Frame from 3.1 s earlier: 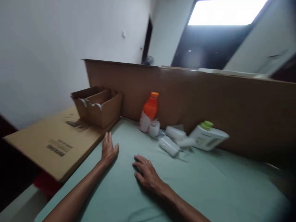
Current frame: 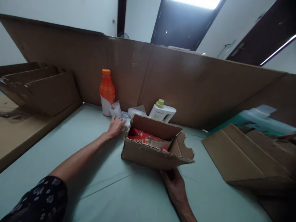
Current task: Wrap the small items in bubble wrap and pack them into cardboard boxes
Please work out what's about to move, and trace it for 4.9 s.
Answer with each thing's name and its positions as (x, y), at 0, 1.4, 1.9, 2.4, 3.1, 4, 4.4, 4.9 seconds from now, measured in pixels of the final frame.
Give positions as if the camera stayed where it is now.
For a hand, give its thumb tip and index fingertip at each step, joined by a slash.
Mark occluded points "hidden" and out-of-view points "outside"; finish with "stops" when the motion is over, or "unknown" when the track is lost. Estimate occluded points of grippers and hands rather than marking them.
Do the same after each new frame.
open cardboard box with red and pink packets: (154, 145) (144, 144) (144, 144) (144, 144) (146, 144) (145, 133) stops
overlapping bubble wrap strip: (125, 121) (115, 206) (112, 204) (129, 203) (129, 203) (129, 203) (135, 203) (112, 216)
left hand: (126, 126)/(127, 124) (98, 205)/(94, 207) (87, 209)/(87, 188) (88, 197)/(90, 186) (122, 152)/(119, 135) (120, 146)/(118, 131) (125, 193)/(127, 184) (112, 191)/(109, 189)
right hand: (161, 168)/(164, 164) outside/(128, 211) (147, 204)/(146, 206) (178, 213)/(177, 216) (160, 174)/(164, 158) (157, 152)/(160, 141) (169, 198)/(168, 198) (149, 164)/(148, 153)

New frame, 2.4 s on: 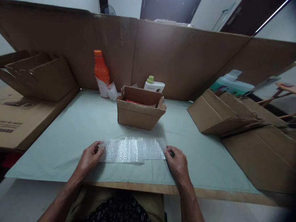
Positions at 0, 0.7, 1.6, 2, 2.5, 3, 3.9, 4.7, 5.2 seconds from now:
overlapping bubble wrap strip: (133, 150) (133, 150) (133, 150) (137, 150) (122, 154) (127, 162) (133, 169) (129, 170) (133, 151)
left hand: (105, 147)/(104, 144) (124, 119)/(120, 108) (122, 117)/(119, 106) (129, 146)/(130, 141) (120, 142)/(118, 143) (124, 154)/(124, 151) (127, 172)/(120, 151) (110, 179)/(128, 173) (124, 160)/(126, 149)
right hand: (166, 150)/(166, 153) (153, 129)/(156, 121) (151, 118)/(154, 111) (160, 145)/(160, 146) (145, 124)/(143, 118) (136, 147)/(133, 144) (142, 199)/(137, 203) (136, 209)/(129, 215) (145, 174)/(137, 161)

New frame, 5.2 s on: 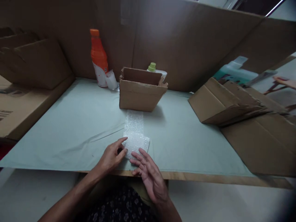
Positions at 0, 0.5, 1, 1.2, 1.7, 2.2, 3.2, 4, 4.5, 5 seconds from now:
overlapping bubble wrap strip: (135, 138) (134, 137) (133, 133) (133, 132) (134, 133) (135, 140) (136, 140) (136, 137) (137, 132) (137, 131)
left hand: (125, 148)/(128, 138) (122, 151)/(126, 143) (123, 158)/(132, 149) (125, 145)/(129, 143) (126, 151)/(131, 134) (129, 147)/(130, 134) (131, 151)/(133, 148) (132, 165)/(132, 148) (132, 137)/(134, 134) (132, 141)/(136, 134)
right hand: (148, 160)/(140, 149) (138, 163)/(134, 151) (139, 153)/(134, 148) (137, 157)/(135, 142) (142, 148)/(134, 139) (141, 150)/(139, 139) (142, 151)/(139, 153) (141, 153)/(139, 155) (141, 150)/(138, 145) (138, 143)/(136, 138)

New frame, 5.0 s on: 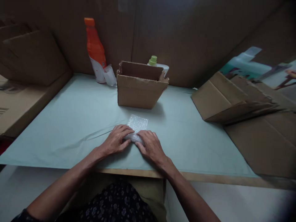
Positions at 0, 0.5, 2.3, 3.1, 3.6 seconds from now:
open cardboard box with red and pink packets: (140, 86) (140, 86) (133, 113) (130, 119) (129, 110)
overlapping bubble wrap strip: (136, 129) (136, 131) (195, 148) (128, 122) (130, 115)
left hand: (130, 139)/(135, 133) (131, 129)/(131, 125) (113, 128)/(126, 128) (111, 132)/(123, 129) (102, 131)/(100, 117)
right hand: (137, 142)/(135, 137) (138, 145)/(136, 136) (211, 145)/(200, 127) (141, 120)/(138, 122) (143, 108)/(135, 108)

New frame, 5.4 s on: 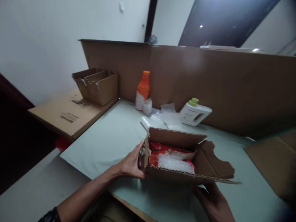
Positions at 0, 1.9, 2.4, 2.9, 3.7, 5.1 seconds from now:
open cardboard box with red and pink packets: (176, 160) (58, 94) (69, 98) (76, 102) (86, 107) (86, 107)
open cardboard box with red packet and torn flap: (273, 162) (273, 162) (273, 162) (273, 162) outside (198, 145)
left hand: (147, 179)/(145, 139) (70, 110)/(57, 104) (76, 115)/(65, 112) unknown
right hand: (190, 181)/(193, 176) (126, 166)/(120, 161) (122, 168)/(119, 164) (121, 181)/(122, 175) outside (203, 170)/(204, 168)

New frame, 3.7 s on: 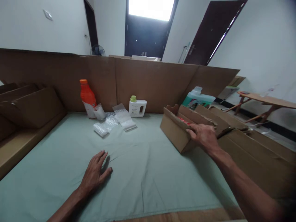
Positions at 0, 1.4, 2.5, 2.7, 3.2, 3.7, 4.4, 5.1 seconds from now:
open cardboard box with red packet and torn flap: (181, 129) (135, 130) (127, 124) (125, 124) stops
long bubble wrap strip: (101, 129) (100, 128) (106, 202) (107, 200) (126, 193) (121, 174) (127, 178) (127, 178)
left hand: (108, 166)/(107, 153) (104, 131)/(96, 123) (89, 173)/(95, 170) (92, 172)/(97, 172) (83, 170)/(82, 171) (101, 171)/(104, 163) (113, 132)/(113, 124) (90, 187)/(95, 172)
right hand: (186, 130)/(186, 129) (147, 147)/(149, 145) (135, 139)/(141, 133) (120, 175)/(123, 160) (143, 193)/(149, 194) (132, 174)/(127, 166) (137, 137)/(141, 129) (159, 175)/(158, 166)

